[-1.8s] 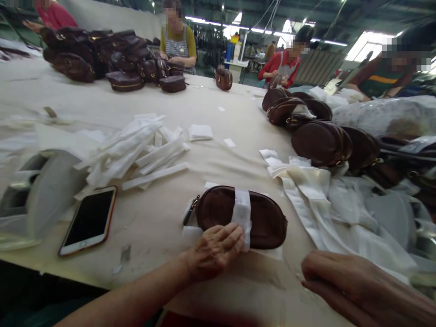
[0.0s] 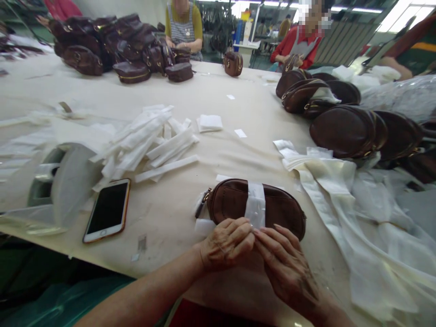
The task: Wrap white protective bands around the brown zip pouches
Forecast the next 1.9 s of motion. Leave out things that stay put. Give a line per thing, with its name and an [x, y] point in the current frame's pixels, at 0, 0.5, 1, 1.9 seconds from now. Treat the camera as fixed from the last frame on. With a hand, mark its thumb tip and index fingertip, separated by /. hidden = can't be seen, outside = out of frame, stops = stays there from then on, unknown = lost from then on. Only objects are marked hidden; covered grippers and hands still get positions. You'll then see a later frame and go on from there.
left hand: [250, 244]/[256, 238] [204, 218]/[203, 203] [224, 200]/[222, 179] [257, 254]/[262, 233]
right hand: [270, 254]/[250, 241] [299, 264]/[293, 264] [291, 243]/[292, 243] [267, 233]/[257, 215]

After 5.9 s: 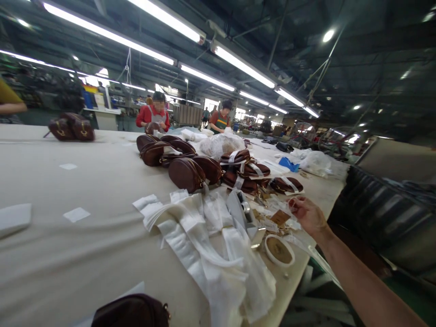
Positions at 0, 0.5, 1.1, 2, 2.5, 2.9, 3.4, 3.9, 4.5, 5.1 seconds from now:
brown zip pouch with white band: [131, 314] outside outside outside outside outside outside outside outside outside
brown hang tag with string: [281, 218] [217, 307] outside hidden outside hidden hidden hidden hidden hidden
right hand: [293, 198]/[295, 201] [209, 266]/[219, 258] outside unknown

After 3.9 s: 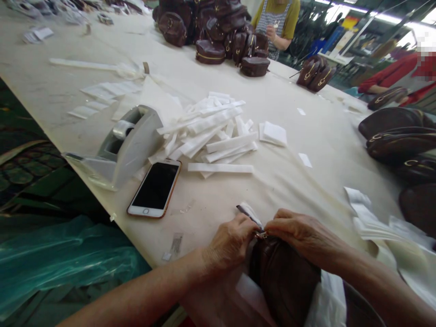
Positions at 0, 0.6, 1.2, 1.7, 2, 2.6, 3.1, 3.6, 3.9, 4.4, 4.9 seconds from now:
brown zip pouch with white band: [310, 289] [310, 288] [306, 290] [305, 290] [305, 290] [304, 289] [304, 292] [304, 295] [304, 296] [306, 299] [307, 301]
left hand: [251, 234]/[261, 236] [249, 238]/[251, 248] [236, 213]/[235, 215] [235, 212]/[235, 214] [235, 212]/[234, 214] [235, 213]/[232, 214] [249, 232]/[250, 219] [251, 231]/[250, 232] [250, 233]/[249, 232] [243, 228]/[247, 227] [239, 219]/[237, 215]
right hand: [272, 231]/[273, 247] [265, 231]/[262, 242] [255, 232]/[251, 239] [254, 230]/[251, 238] [251, 230]/[246, 237] [253, 228]/[250, 236] [255, 228]/[251, 232] [253, 226]/[252, 230] [253, 228]/[252, 233] [260, 236]/[258, 238] [272, 239]/[262, 240]

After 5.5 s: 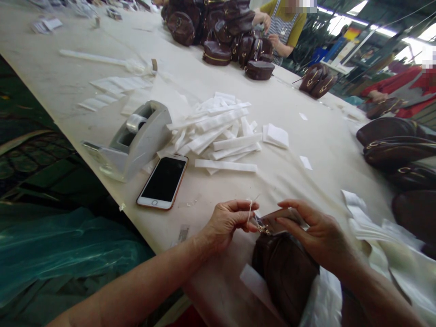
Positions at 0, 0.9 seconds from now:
left hand: [260, 215]/[257, 208] [252, 207]/[257, 197]
right hand: [282, 216]/[278, 208] [269, 222]/[267, 220]

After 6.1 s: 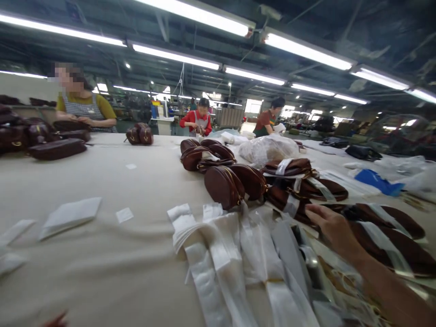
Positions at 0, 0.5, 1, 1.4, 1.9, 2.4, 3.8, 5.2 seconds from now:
brown oval zip pouch: [223, 186] [221, 187] [196, 185] hidden hidden hidden hidden hidden
right hand: [306, 213]/[303, 211] [221, 181]/[224, 175] [206, 177]/[207, 177] unknown

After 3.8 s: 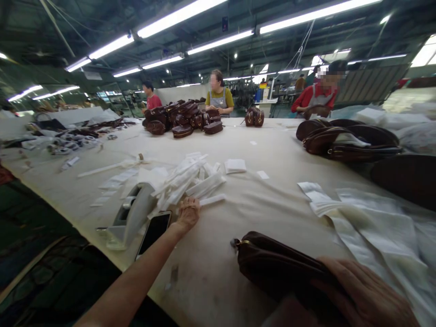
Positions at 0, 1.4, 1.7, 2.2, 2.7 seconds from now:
brown oval zip pouch: [290, 275] [311, 282] [296, 276] [303, 277] [303, 277]
narrow white protective strip: [203, 203] [298, 260] [290, 256] [308, 265] [301, 261]
left hand: [200, 206]/[199, 206] [313, 282]/[310, 257] [308, 279]/[306, 250] [312, 280]/[319, 256] [321, 278]/[322, 252]
right hand: [323, 283]/[316, 265] [325, 283]/[322, 256] [326, 283]/[318, 257] [387, 299]/[377, 281] [396, 297]/[390, 301]

